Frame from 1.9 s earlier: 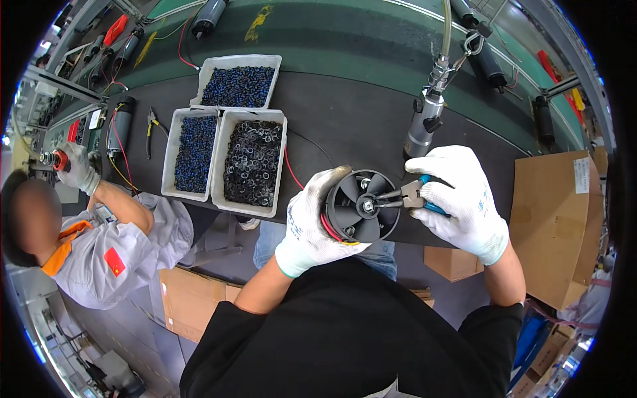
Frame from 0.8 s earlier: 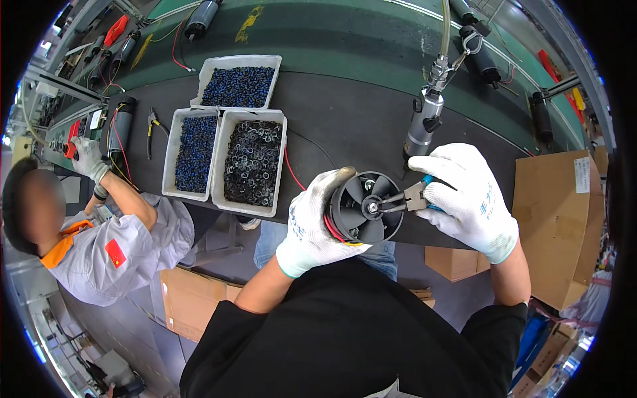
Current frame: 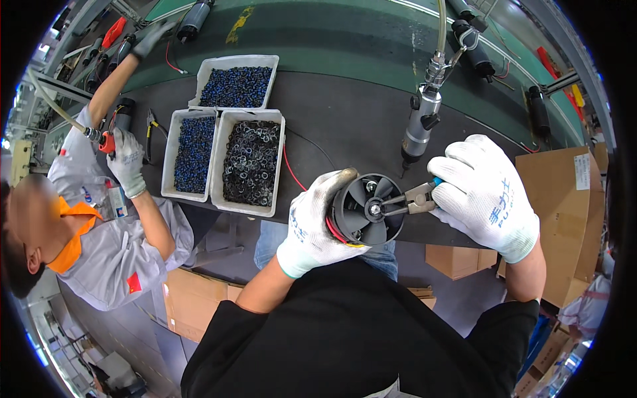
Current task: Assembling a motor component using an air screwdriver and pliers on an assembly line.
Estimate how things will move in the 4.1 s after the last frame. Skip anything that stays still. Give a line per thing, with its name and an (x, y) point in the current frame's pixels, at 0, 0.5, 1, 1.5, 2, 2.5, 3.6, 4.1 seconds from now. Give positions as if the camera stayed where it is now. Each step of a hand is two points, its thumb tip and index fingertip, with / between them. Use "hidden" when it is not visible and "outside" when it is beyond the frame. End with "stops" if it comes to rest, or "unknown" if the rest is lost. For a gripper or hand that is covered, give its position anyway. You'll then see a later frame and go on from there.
grey cylindrical motor with fan and wires: (367, 209) (373, 219) (344, 178) (295, 6) (243, 13) stops
grey cylindrical motor with fan and wires: (474, 52) (474, 52) (474, 52) (474, 52) (474, 52) (453, 60) (356, 129) (348, 129)
blue-handled pliers: (426, 198) (434, 220) (442, 211) (447, 183) (466, 167) stops
silver air screwdriver: (422, 119) (422, 119) (422, 119) (422, 119) (422, 119) (501, 167) (479, 178) (459, 161)
left hand: (371, 229)/(348, 171) (375, 233)/(352, 178) (363, 205)/(334, 151) outside (390, 22)/(396, 3) (462, 82)/(468, 87) (349, 191)/(320, 150) (335, 192)/(313, 153)
right hand: (440, 213)/(446, 199) (446, 235)/(454, 225) (438, 225)/(452, 215) (445, 183)/(454, 179) (408, 158)/(444, 122) (484, 166)/(484, 147) (444, 171)/(462, 143) (429, 157)/(447, 131)

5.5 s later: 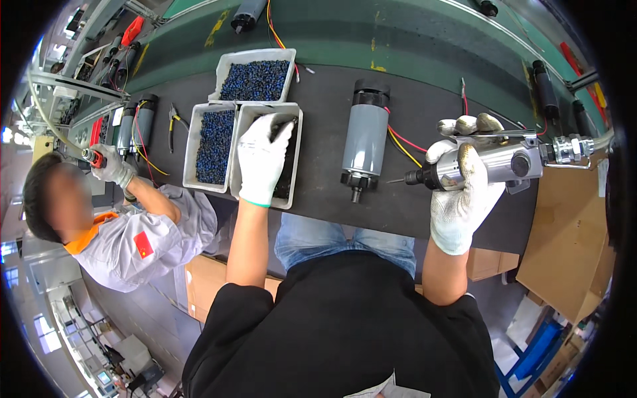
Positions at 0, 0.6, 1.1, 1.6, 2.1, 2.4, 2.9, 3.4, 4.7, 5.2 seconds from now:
silver air screwdriver: (483, 166) (491, 199) (487, 223) (422, 193) (396, 195) (396, 198) (394, 207) (458, 230) (479, 259) (471, 235)
left hand: (288, 121)/(287, 116) (339, 203)/(332, 192) (359, 222)/(350, 209) (362, 209)/(340, 168) (363, 208)/(342, 169) (361, 207)/(341, 167) (359, 204)/(340, 168) (220, 154)/(216, 147) (350, 238)/(335, 222) (358, 205)/(339, 156)
right hand: (465, 148)/(481, 113) (506, 189)/(524, 123) (493, 218)/(520, 148) (393, 187)/(421, 147) (371, 189)/(401, 152) (372, 185)/(395, 154) (379, 190)/(399, 160) (465, 223)/(482, 182) (519, 284)/(532, 209) (486, 243)/(501, 181)

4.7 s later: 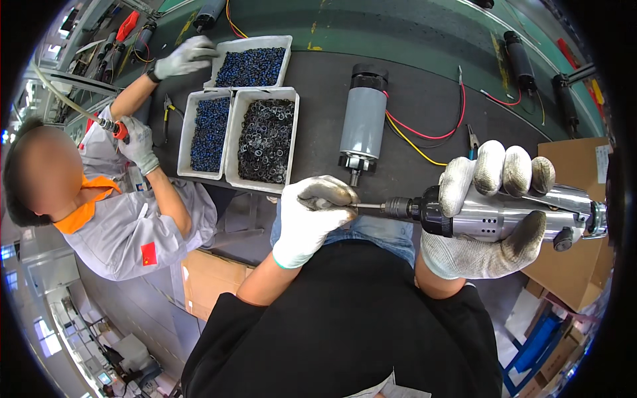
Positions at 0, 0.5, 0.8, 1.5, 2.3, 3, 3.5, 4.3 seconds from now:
grey cylindrical motor with fan and wires: (364, 120) (364, 120) (361, 120) (352, 121) stops
silver air screwdriver: (498, 216) (485, 197) (471, 194) (435, 180) (427, 177) (419, 171) (479, 140) (461, 111)
left hand: (353, 218)/(337, 202) (359, 187)/(338, 137) (360, 183)/(329, 142) (354, 181)/(332, 153) (352, 186)/(322, 148) (349, 186)/(319, 147) (256, 158)/(249, 151) (253, 147)/(256, 147)
right hand: (537, 245)/(542, 165) (498, 207)/(507, 146) (472, 190)/(483, 141) (416, 169)/(433, 137) (404, 167)/(420, 133) (396, 159)/(408, 130) (471, 111)/(484, 99) (444, 126)/(460, 107)

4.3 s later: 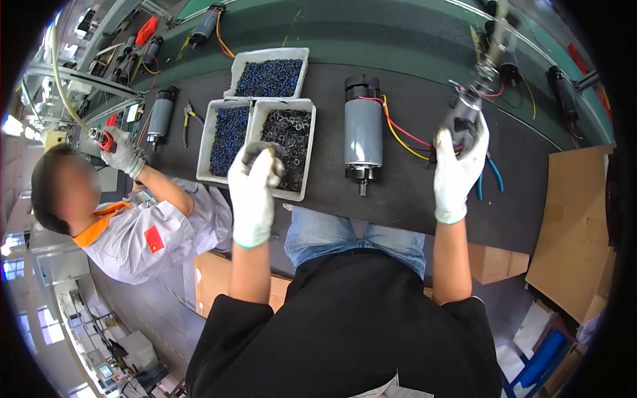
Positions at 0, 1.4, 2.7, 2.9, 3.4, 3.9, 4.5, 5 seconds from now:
grey cylindrical motor with fan and wires: (363, 130) (363, 130) (363, 130) (363, 130) (363, 130) (350, 118) (370, 171) (386, 180)
blue-handled pliers: (488, 169) (459, 204) (456, 199) (457, 199) (456, 204) (461, 202) (453, 174) (440, 173)
silver air screwdriver: (463, 117) (443, 105) stops
left hand: (275, 153)/(276, 153) (426, 184)/(429, 190) (426, 186)/(427, 189) (426, 187)/(428, 189) (431, 190)/(427, 187) (360, 112)/(336, 78) (381, 198)/(353, 128) (387, 198)/(362, 132)
right hand: (448, 132)/(462, 114) (453, 217)/(465, 213) (451, 212)/(459, 211) (452, 212)/(460, 210) (445, 214)/(457, 212) (450, 209)/(460, 204) (463, 196)/(479, 181) (464, 198)/(472, 173)

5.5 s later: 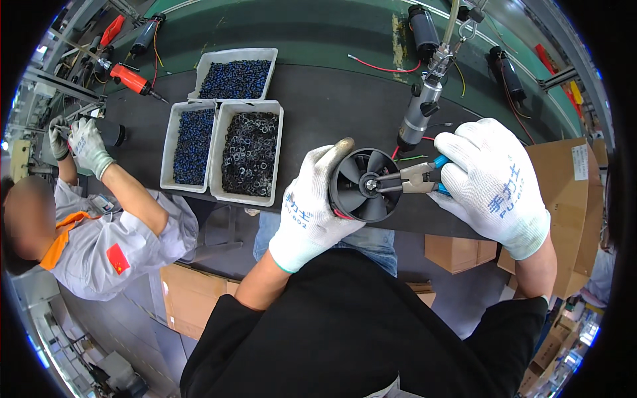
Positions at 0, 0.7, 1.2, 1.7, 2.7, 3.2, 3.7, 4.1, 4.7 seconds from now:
grey cylindrical motor with fan and wires: (366, 185) (369, 188) (368, 187) (361, 205) outside (223, 10) (189, 18) stops
grey cylindrical motor with fan and wires: (423, 32) (423, 32) (423, 32) (423, 32) (423, 32) (423, 32) (423, 32) (387, 44) (374, 131)
blue-handled pliers: (424, 178) (428, 179) (426, 184) (419, 195) (470, 177) (467, 185) (479, 190) stops
silver air screwdriver: (420, 111) (420, 111) (420, 111) (420, 111) (420, 111) (420, 111) (420, 111) (453, 129) (480, 177)
left hand: (369, 205)/(343, 140) (371, 207)/(350, 145) (368, 221)/(352, 150) (380, 229)/(368, 160) outside/(283, 0) (230, 15)/(206, 12) outside (400, 56)/(365, 18) (365, 197)/(337, 151)
right hand: (441, 195)/(449, 177) (447, 196)/(456, 175) (449, 201)/(456, 184) (436, 207)/(451, 195) (462, 183)/(471, 184) (461, 195)/(470, 192) (411, 150)/(456, 116) (424, 136)/(435, 114) (444, 169)/(463, 142)

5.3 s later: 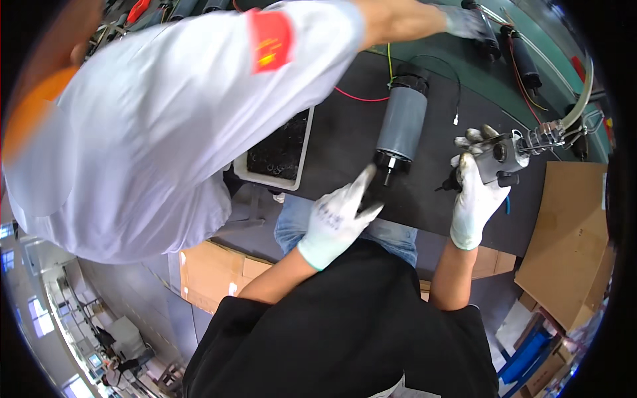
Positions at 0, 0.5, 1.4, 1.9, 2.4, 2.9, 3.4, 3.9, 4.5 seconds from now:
silver air screwdriver: (493, 161) (491, 170) (537, 245) (529, 237) (528, 233) (524, 219) (474, 185) (455, 181) (496, 215)
left hand: (373, 203)/(361, 166) (286, 191)/(280, 186) (376, 219)/(374, 208) (378, 227)/(372, 209) (389, 213)/(378, 172) (388, 180)/(368, 146) (380, 179)/(364, 146) (385, 182)/(367, 146) (388, 188)/(377, 140)
right hand: (466, 152)/(485, 127) (466, 156)/(487, 132) (535, 247)/(564, 176) (531, 234)/(554, 162) (522, 224)/(546, 164) (501, 203)/(527, 158) (436, 169)/(466, 134) (420, 167)/(446, 140) (488, 207)/(507, 167)

